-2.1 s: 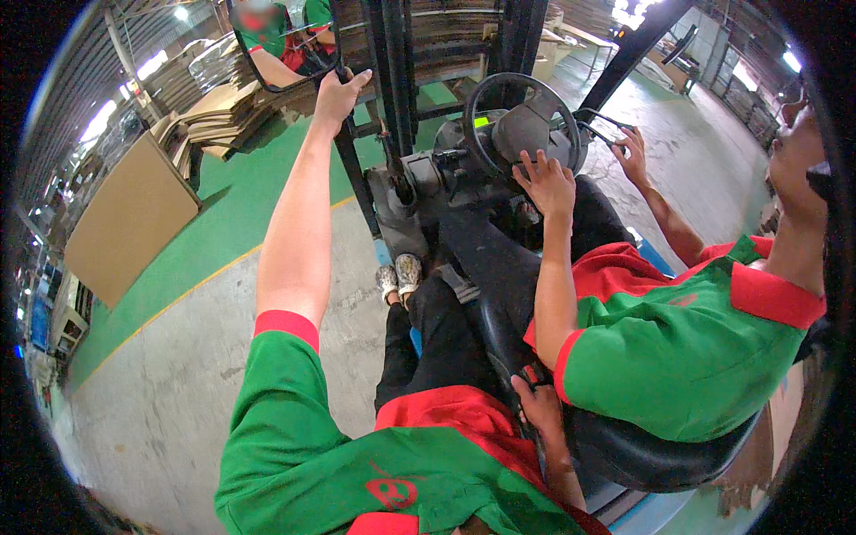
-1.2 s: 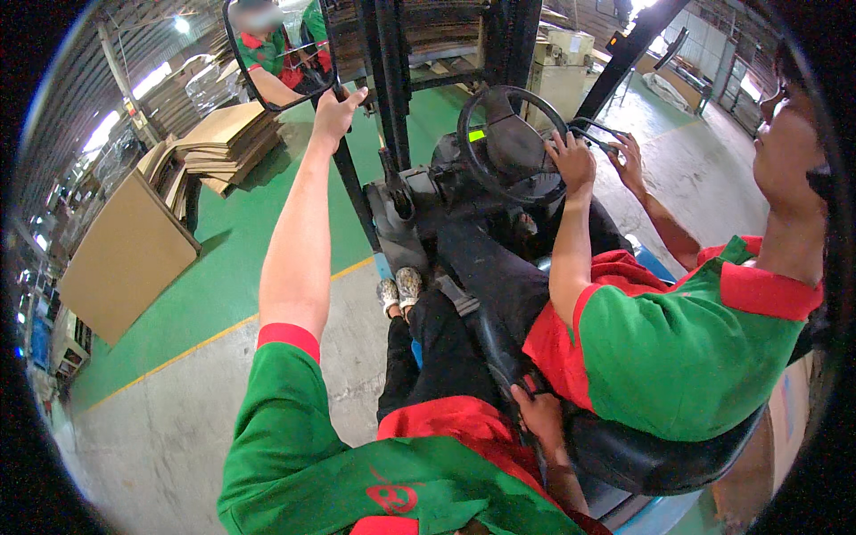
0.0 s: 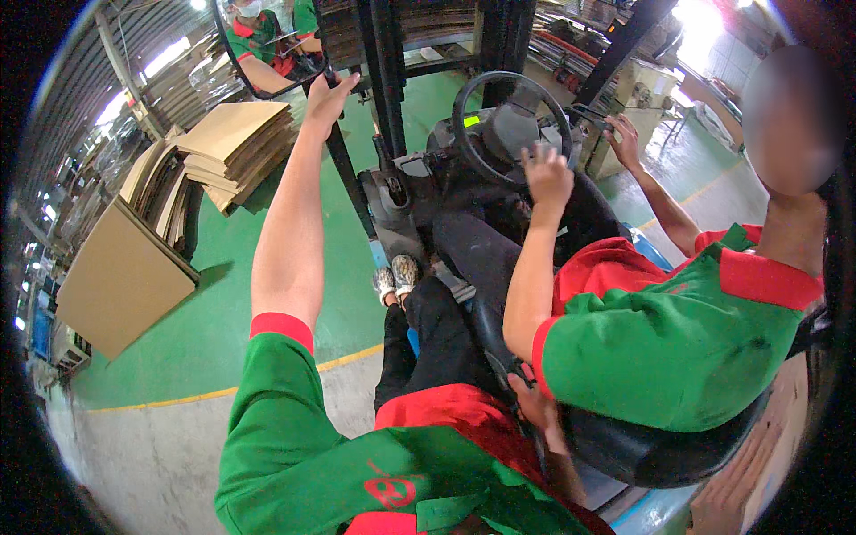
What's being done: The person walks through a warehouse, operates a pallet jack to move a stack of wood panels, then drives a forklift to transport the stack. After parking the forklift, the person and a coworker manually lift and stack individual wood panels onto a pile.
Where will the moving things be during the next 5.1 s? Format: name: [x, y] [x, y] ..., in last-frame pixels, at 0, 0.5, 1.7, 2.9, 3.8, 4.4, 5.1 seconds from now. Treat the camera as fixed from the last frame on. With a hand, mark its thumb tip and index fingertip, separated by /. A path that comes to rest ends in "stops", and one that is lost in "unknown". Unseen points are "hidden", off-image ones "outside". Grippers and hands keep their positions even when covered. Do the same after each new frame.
left hand: [357, 77]/[341, 85] [361, 54]/[344, 61] [357, 30]/[344, 38] [362, 18]/[354, 22] [352, 15]/[345, 19] [355, 15]/[348, 18] [345, 15]/[340, 18]
right hand: [511, 378]/[517, 378] [502, 338]/[516, 323] [458, 232]/[473, 246] [424, 151]/[440, 169] [394, 116]/[404, 129] [395, 110]/[404, 117] [376, 89]/[384, 98]

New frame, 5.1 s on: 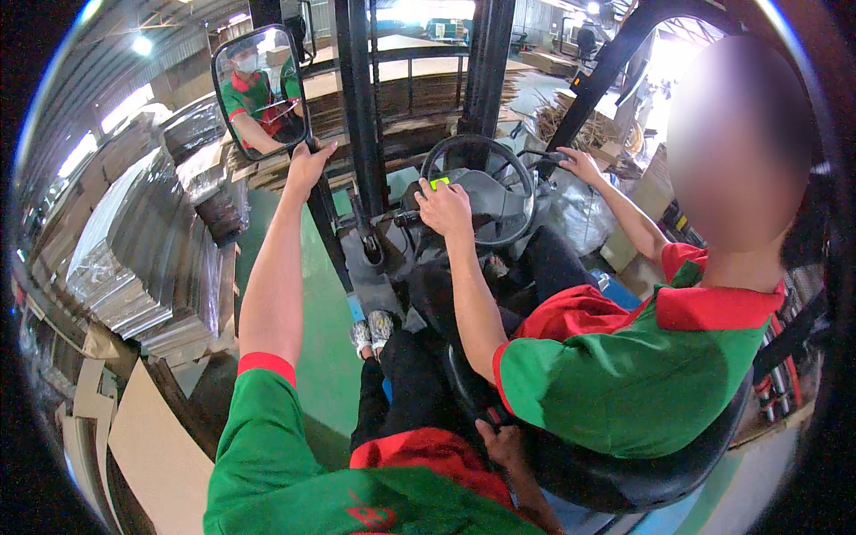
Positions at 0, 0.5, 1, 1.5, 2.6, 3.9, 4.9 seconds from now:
left hand: [334, 143]/[317, 149] [330, 123]/[317, 129] [327, 110]/[314, 116] [331, 107]/[322, 114] [342, 89]/[344, 92] [300, 75]/[296, 81] [305, 71]/[302, 76]
right hand: [478, 421]/[492, 425] [458, 374]/[472, 384] [431, 331]/[443, 336] [422, 306]/[432, 303] [414, 228]/[435, 231] [325, 219]/[345, 221] [306, 157]/[317, 159]

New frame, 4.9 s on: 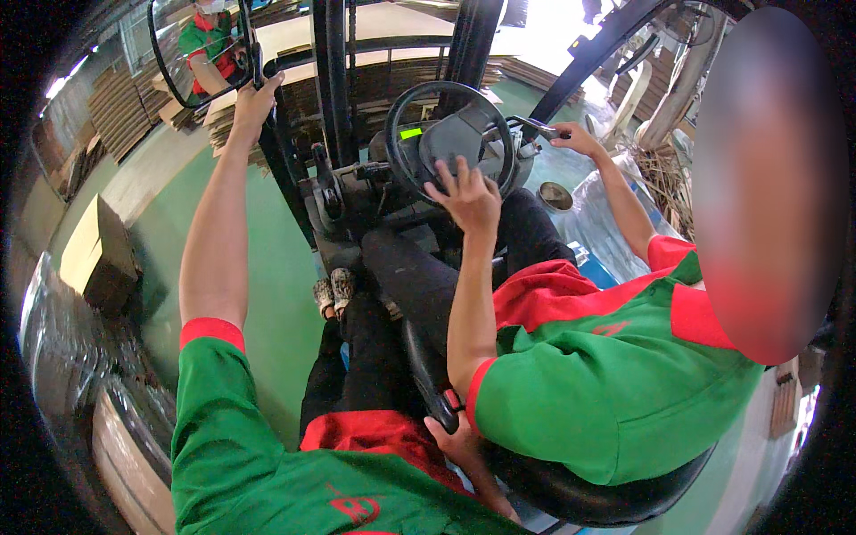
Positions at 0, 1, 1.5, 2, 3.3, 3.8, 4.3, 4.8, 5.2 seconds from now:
left hand: [281, 74]/[270, 92] [298, 55]/[295, 62] [300, 45]/[293, 57] [287, 45]/[285, 53] [299, 27]/[297, 30] [295, 26]/[289, 32] [296, 25]/[294, 31] [309, 24]/[308, 27] [302, 24]/[299, 30]
right hand: [426, 421]/[448, 408] [381, 299]/[402, 305] [366, 253]/[388, 258] [349, 223]/[370, 230] [344, 170]/[368, 177] [313, 140]/[331, 148] [284, 127]/[296, 136] [282, 120]/[291, 128] [280, 122]/[289, 130]

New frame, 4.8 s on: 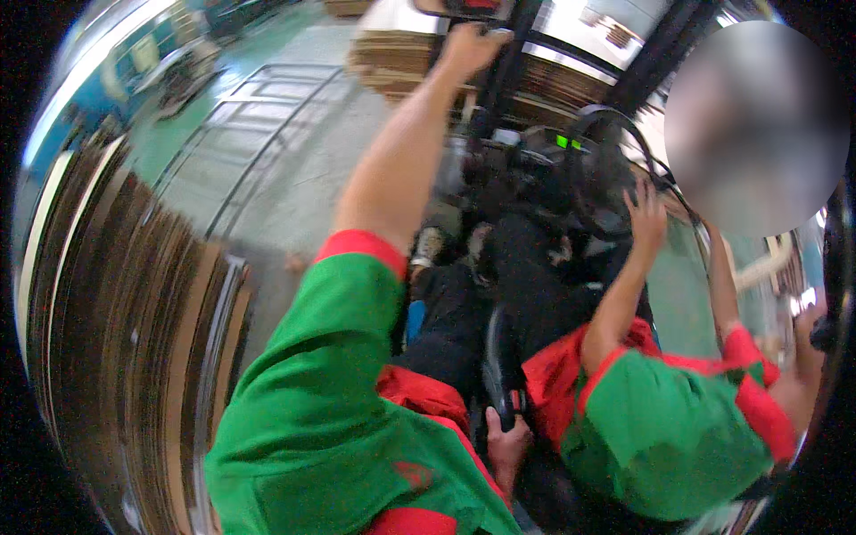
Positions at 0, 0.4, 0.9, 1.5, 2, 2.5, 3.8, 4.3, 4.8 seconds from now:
left hand: [505, 36]/[487, 35] [473, 20]/[456, 31] [475, 17]/[460, 27] [476, 12]/[462, 21] [474, 9]/[459, 17] [477, 8]/[463, 16] [511, 17]/[498, 13] [541, 67]/[543, 56] [351, 68]/[350, 69]
right hand: [492, 409]/[502, 410] [468, 387]/[483, 392] [457, 371]/[474, 380] [463, 346]/[480, 352] [459, 339]/[473, 350] [462, 338]/[482, 340] [493, 357]/[508, 365] [521, 353]/[536, 370] [384, 65]/[397, 65]

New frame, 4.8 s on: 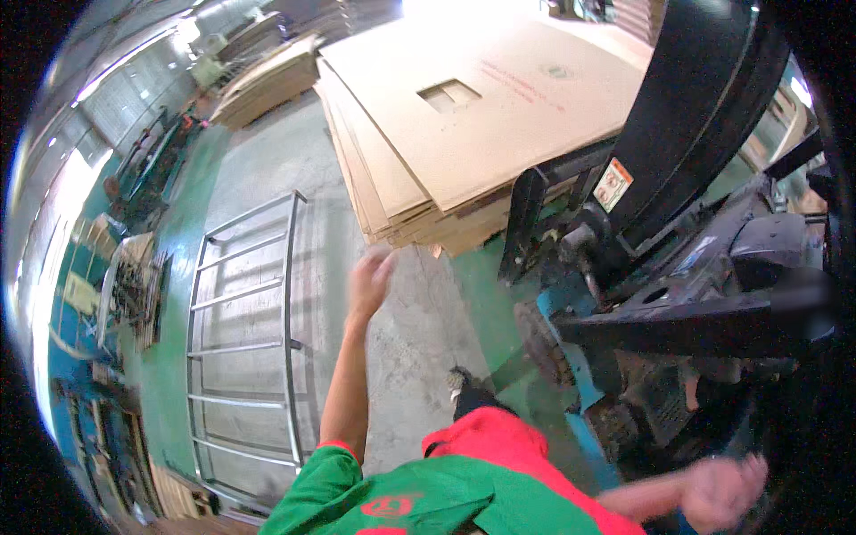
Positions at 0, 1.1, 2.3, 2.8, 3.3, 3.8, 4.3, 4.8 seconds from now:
left hand: [393, 275]/[386, 272] [250, 201]/[253, 205] [271, 112]/[271, 115] [311, 49]/[310, 51] [349, 44]/[347, 46] [415, 13]/[413, 15] [454, 12]/[452, 14] [508, 15]/[507, 17]
right hand: [714, 463]/[729, 431] [295, 111]/[298, 112] [325, 54]/[331, 50] [330, 45]/[332, 46] [369, 19]/[371, 19] [398, 35]/[396, 38] [464, 8]/[464, 10] [500, 18]/[498, 20]

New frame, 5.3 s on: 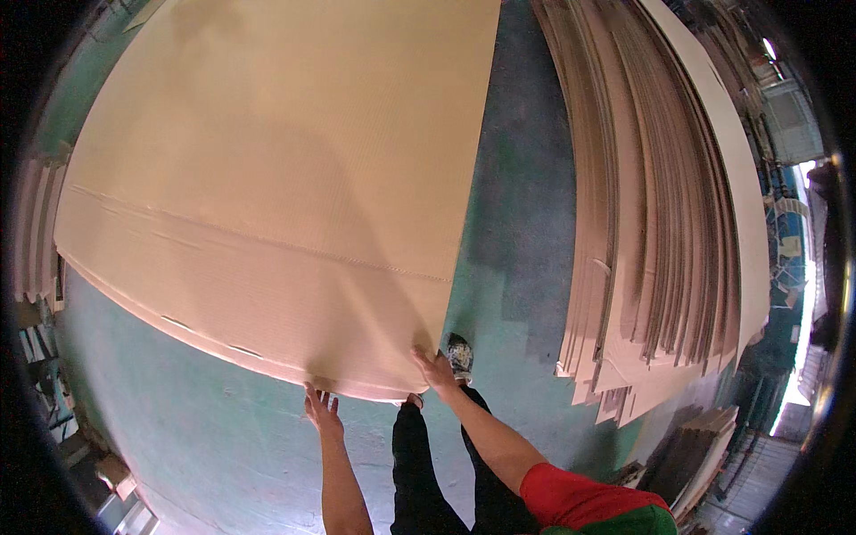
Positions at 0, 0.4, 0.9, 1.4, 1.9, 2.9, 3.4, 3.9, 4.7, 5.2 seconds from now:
large flat brown cardboard sheets (thin bundle): [288, 160] [292, 145] [286, 150] [281, 143] [283, 142] [320, 87] [282, 69] stops
left hand: [305, 388]/[311, 388] [305, 381]/[313, 382] [310, 386]/[315, 387] [305, 392]/[308, 400] [307, 391]/[309, 398] [293, 434]/[289, 449] [410, 431]/[389, 437] [428, 423]/[412, 429] [469, 402]/[447, 398] [481, 367]/[461, 371]
right hand: [414, 352]/[416, 349] [420, 352]/[423, 348] [414, 356]/[414, 357] [402, 362]/[409, 357] [400, 363]/[405, 356] [373, 412]/[376, 404] [422, 387]/[418, 389] [433, 386]/[432, 389] [572, 388]/[564, 389] [626, 418]/[616, 420]

